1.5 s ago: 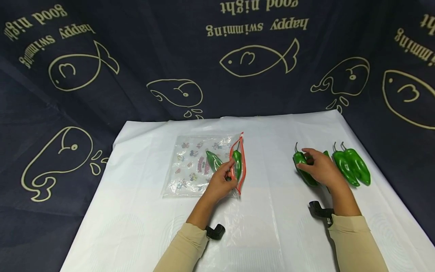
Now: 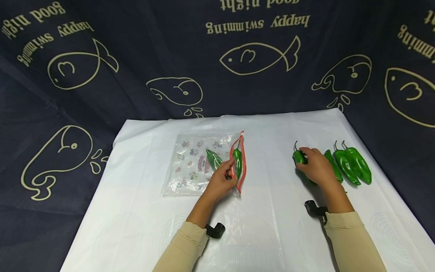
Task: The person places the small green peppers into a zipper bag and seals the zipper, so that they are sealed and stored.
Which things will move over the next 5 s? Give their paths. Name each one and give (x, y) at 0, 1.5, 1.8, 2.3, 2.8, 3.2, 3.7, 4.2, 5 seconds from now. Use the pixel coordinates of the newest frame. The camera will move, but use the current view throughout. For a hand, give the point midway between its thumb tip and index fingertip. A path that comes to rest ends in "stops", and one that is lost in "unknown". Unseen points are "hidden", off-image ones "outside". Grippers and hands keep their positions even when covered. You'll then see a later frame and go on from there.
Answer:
small green pepper: (302, 165) (283, 165) (277, 165) (269, 163) (259, 164) (251, 160) (246, 160) (244, 160) (240, 164)
right hand: (301, 157) (285, 154) (279, 153) (271, 152) (261, 152) (253, 149) (248, 148) (246, 148) (241, 152)

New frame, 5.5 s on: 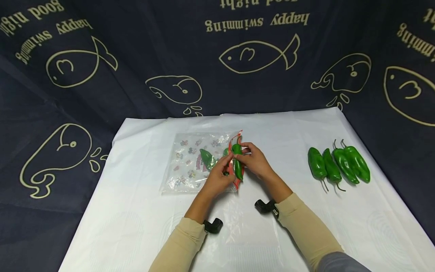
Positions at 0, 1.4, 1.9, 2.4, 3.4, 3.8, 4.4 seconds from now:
small green pepper: (208, 159) (203, 162) (201, 163) (197, 165) stops
small green pepper: (227, 156) (223, 157) (221, 157) (217, 157) stops
small green pepper: (237, 162) (235, 161) (233, 160) (226, 158) stops
right hand: (238, 150) (239, 156) (238, 158) (237, 157) (260, 155) (277, 150) (302, 150)

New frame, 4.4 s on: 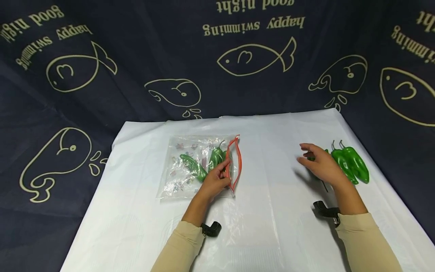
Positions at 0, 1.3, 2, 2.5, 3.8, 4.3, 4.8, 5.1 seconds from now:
small green pepper: hidden (314, 163) (310, 165) (309, 165) (296, 161) (285, 157) (269, 155) (259, 154)
right hand: (301, 151) (310, 156) (306, 159) (305, 158) (299, 154) (289, 151) (273, 150) (263, 149)

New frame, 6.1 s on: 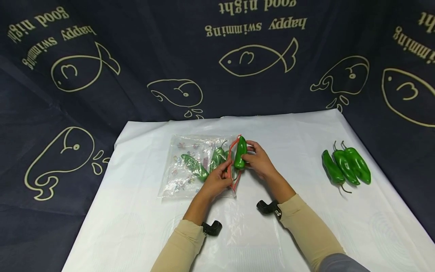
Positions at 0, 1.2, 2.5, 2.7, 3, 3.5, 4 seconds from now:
small green pepper: (194, 167) (194, 167) (191, 171) (190, 172) (187, 174) stops
small green pepper: (217, 159) (217, 159) (211, 160) (210, 160) (207, 160) stops
small green pepper: (241, 153) (238, 161) (232, 159) (230, 157) (228, 155) stops
right hand: (244, 149) (243, 156) (240, 156) (240, 157) (238, 158) (243, 157) (255, 155)

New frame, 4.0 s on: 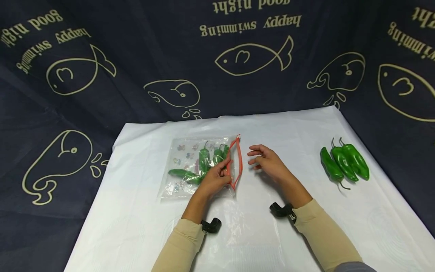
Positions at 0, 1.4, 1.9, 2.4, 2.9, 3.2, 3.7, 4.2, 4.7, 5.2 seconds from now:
small green pepper: (330, 165) (330, 165) (330, 165) (329, 164) (329, 165) (327, 165) (327, 166) (321, 165) (317, 163) (312, 161)
right hand: (253, 154) (314, 149) (323, 153) (328, 155) (328, 158) (327, 159) (326, 159) (323, 157) (320, 156) (318, 154)

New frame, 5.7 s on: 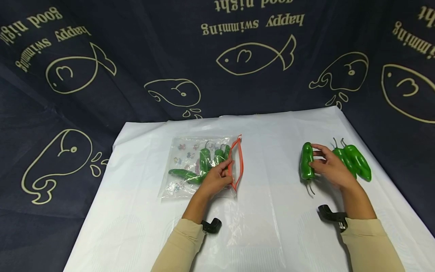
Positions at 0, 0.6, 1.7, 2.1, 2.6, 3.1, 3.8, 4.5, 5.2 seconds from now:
small green pepper: (307, 161) (297, 160) (275, 158) (267, 157) (257, 156) (249, 153) (243, 154) (240, 160) (237, 162)
right hand: (312, 154) (303, 155) (283, 153) (274, 151) (263, 151) (255, 148) (250, 148) (245, 155) (241, 158)

